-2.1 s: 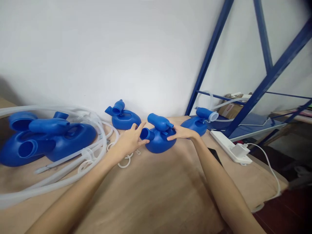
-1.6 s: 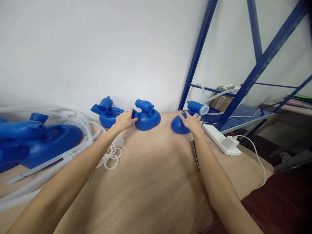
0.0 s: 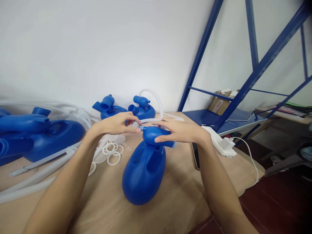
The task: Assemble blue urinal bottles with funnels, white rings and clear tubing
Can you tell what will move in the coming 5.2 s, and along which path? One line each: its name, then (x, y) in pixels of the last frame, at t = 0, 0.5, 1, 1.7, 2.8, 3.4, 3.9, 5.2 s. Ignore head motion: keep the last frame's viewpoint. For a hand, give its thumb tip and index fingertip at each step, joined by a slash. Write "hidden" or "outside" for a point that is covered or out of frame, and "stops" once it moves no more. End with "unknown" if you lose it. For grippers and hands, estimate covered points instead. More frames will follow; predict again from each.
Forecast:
blue urinal bottle: (144, 171) (144, 172) (143, 174) (147, 174) (141, 161) (141, 156) stops
blue funnel: (156, 135) (155, 134) (153, 135) (156, 135) hidden (126, 118) (91, 118) (75, 122)
clear tubing: (159, 107) (156, 106) (154, 106) (156, 106) (158, 118) stops
clear cap with strap: (174, 143) (172, 142) (172, 142) hidden hidden hidden hidden (109, 138)
left hand: (141, 130)/(141, 126) (138, 128)/(140, 129) (138, 134)/(137, 134) (151, 136)/(140, 135) (154, 146)/(153, 131) (126, 127)/(125, 107) (100, 126)/(98, 114) (85, 117)/(88, 120)
right hand: (154, 140)/(147, 123) (152, 135)/(150, 130) (152, 139)/(150, 131) (154, 146)/(152, 134) unknown

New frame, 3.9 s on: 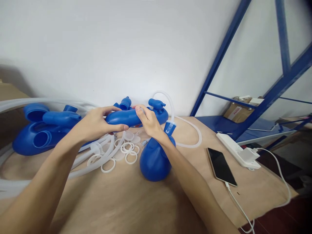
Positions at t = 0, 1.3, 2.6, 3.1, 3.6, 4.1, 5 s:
blue urinal bottle: (156, 158) (156, 158) (156, 158) (157, 157) (157, 164) (155, 165) (152, 163)
blue funnel: (125, 118) (112, 120) (99, 127) (156, 122) (176, 127) (177, 146) (154, 145)
clear tubing: (188, 122) (188, 122) (188, 122) (188, 122) (188, 122) (198, 121) (193, 121)
white ring: hidden (132, 113) (138, 131) hidden hidden hidden hidden
left hand: (128, 126)/(124, 114) (116, 116)/(115, 119) (103, 122)/(99, 119) (160, 134)/(153, 111) (178, 137)/(173, 119) (174, 154)/(180, 134) (148, 147)/(155, 136)
right hand: (135, 106)/(129, 107) (125, 130)/(129, 135) (138, 133)/(140, 131) (168, 130)/(165, 131) (172, 133)/(168, 125) (174, 131)/(163, 127) (172, 127)/(164, 121)

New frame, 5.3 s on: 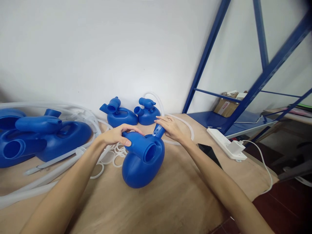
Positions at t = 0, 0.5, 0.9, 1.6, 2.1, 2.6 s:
blue urinal bottle: (142, 165) (142, 166) (142, 166) (142, 166) (143, 170) (145, 174)
blue funnel: (141, 147) (140, 146) (141, 146) (142, 147) (143, 151) (144, 156)
clear tubing: (178, 118) (172, 110) (176, 137) (168, 116) stops
left hand: (132, 147)/(142, 137) (132, 147)/(143, 136) (133, 147)/(143, 135) (134, 147)/(143, 135) (133, 152)/(144, 139) (133, 159)/(147, 144)
right hand: (164, 127)/(154, 122) (171, 117)/(164, 110) (167, 123)/(164, 121) (157, 120)/(166, 125) (155, 122)/(167, 129) (163, 111)/(171, 119)

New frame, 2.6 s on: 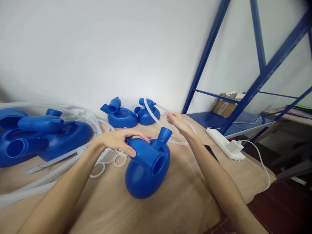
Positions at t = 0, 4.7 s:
blue urinal bottle: (147, 173) (166, 123)
blue funnel: (146, 155) (168, 115)
right hand: (164, 111)/(172, 120) (162, 118)/(170, 108)

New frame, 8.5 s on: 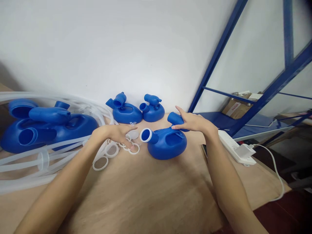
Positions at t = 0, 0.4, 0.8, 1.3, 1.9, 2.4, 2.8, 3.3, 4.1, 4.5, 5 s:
blue funnel: (177, 120) (166, 115) (156, 115) (163, 121) (165, 124) (163, 109) (160, 114) (158, 118) (150, 122) (151, 132) (168, 126)
clear cap with strap: hidden hidden hidden hidden hidden hidden hidden (136, 129) (132, 121) (132, 131) (146, 123)
white ring: hidden (129, 138) (139, 113) (149, 120) (152, 124) (156, 103) (154, 109) (150, 116) (134, 121) (133, 131) (152, 122)
left hand: (135, 148)/(138, 129) (126, 145)/(132, 138) (141, 119)/(141, 106) (151, 131)/(154, 112) (153, 136)/(159, 113) (130, 151)/(135, 140) (130, 153)/(137, 144) (140, 136)/(139, 134) (131, 99)/(143, 106) (128, 112)/(147, 102) (154, 130)/(159, 111)
right hand: (171, 126)/(176, 110) (163, 120)/(165, 109) (154, 123)/(151, 106) (158, 129)/(153, 112) (159, 128)/(151, 116) (159, 112)/(160, 102) (157, 116)/(157, 110) (153, 125)/(157, 114) (144, 133)/(141, 113) (141, 145)/(138, 121) (168, 121)/(167, 107)

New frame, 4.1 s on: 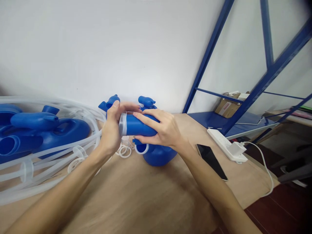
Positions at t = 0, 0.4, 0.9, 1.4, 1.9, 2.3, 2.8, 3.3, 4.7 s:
blue funnel: (141, 125) (142, 135) (158, 128) (137, 110) (134, 114) (140, 114) (141, 116) (140, 117) (174, 123)
clear cap with strap: (122, 124) (120, 135) (135, 126) (120, 112) (117, 114) (124, 117) (125, 117) (124, 118) hidden
white ring: (125, 124) (123, 135) (141, 125) (125, 111) hidden hidden hidden hidden hidden
left hand: (120, 102)/(134, 108) (115, 116)/(136, 104) (143, 133)/(148, 114) (135, 116)/(128, 98) (132, 111)/(130, 101) (137, 121)/(138, 103) (135, 114)/(133, 107) (136, 114)/(128, 108) (121, 161)/(130, 149)
right hand: (135, 136)/(132, 116) (131, 149)/(128, 124) (157, 124)/(157, 109) (144, 130)/(144, 121) (136, 132)/(138, 119) (142, 129)/(139, 119) (142, 123)/(138, 120) (141, 126)/(139, 124) (169, 118)/(169, 118)

